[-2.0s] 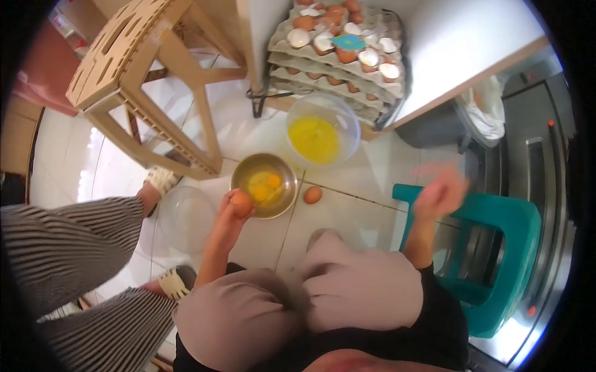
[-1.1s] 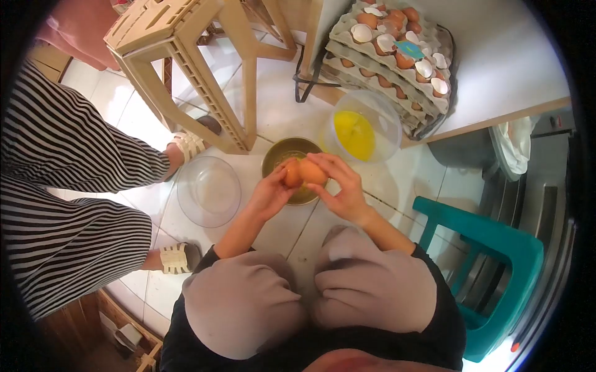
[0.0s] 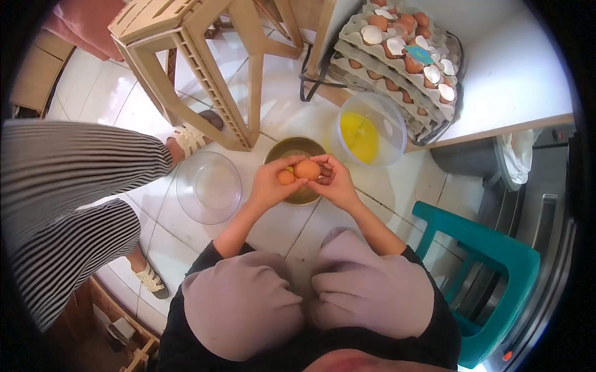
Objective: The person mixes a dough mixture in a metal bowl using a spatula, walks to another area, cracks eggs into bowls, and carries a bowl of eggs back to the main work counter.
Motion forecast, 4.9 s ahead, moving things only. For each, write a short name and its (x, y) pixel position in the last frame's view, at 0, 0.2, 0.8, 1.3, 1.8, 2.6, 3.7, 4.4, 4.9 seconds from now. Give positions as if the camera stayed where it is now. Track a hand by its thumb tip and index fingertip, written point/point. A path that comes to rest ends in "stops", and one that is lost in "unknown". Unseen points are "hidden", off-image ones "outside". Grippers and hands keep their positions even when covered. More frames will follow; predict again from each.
brown egg: (286, 177) (288, 179) (290, 183) (281, 179) (280, 180) (284, 184) (377, 180) (311, 177) (304, 179)
brown egg: (307, 169) (307, 172) (305, 173) (304, 171) (305, 171) (539, 164) hidden hidden hidden
left hand: (305, 181)/(302, 157) (303, 183)/(300, 162) (302, 184)/(299, 164) (286, 178)/(296, 162) (292, 182)/(292, 164) (279, 186)/(289, 175) (270, 177)/(271, 170) (310, 188)/(310, 163) (302, 186)/(302, 167)
right hand: (308, 181)/(311, 159) (309, 183)/(312, 162) (310, 182)/(310, 164) (318, 181)/(309, 164) (318, 181)/(309, 161) (534, 157)/(547, 157) (374, 184)/(382, 173) (316, 181)/(308, 170) (308, 187)/(307, 167)

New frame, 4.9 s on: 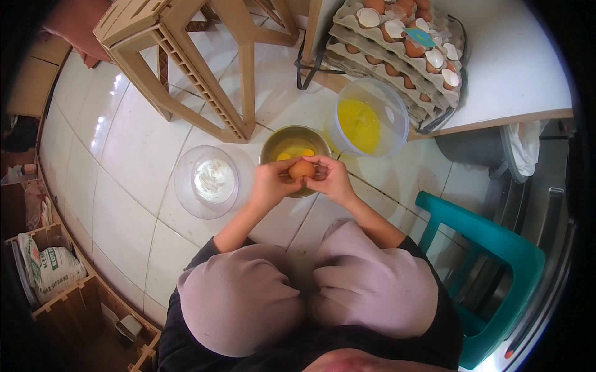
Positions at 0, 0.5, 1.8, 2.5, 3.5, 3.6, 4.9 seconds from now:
brown egg: (302, 170) (303, 168) (508, 163) hidden hidden hidden hidden
metal bowl: (295, 160) (295, 160) (295, 160) (295, 160) (295, 160) (295, 160) (284, 170)
clear plastic lid: (208, 181) (208, 181) (208, 181) (208, 180) (454, 17) (449, 19) outside
left hand: (299, 178)/(299, 159) (286, 178)/(298, 159) (263, 177)/(265, 162) (193, 203)/(188, 196) (215, 176)/(215, 146) (209, 178)/(210, 149) (103, 211)/(107, 191)
right hand: (306, 179)/(304, 158) (316, 175)/(307, 159) (503, 170)/(523, 176) (435, 146)/(451, 134) (479, 32)/(471, 31) (476, 30)/(469, 30) (325, 183)/(317, 167)

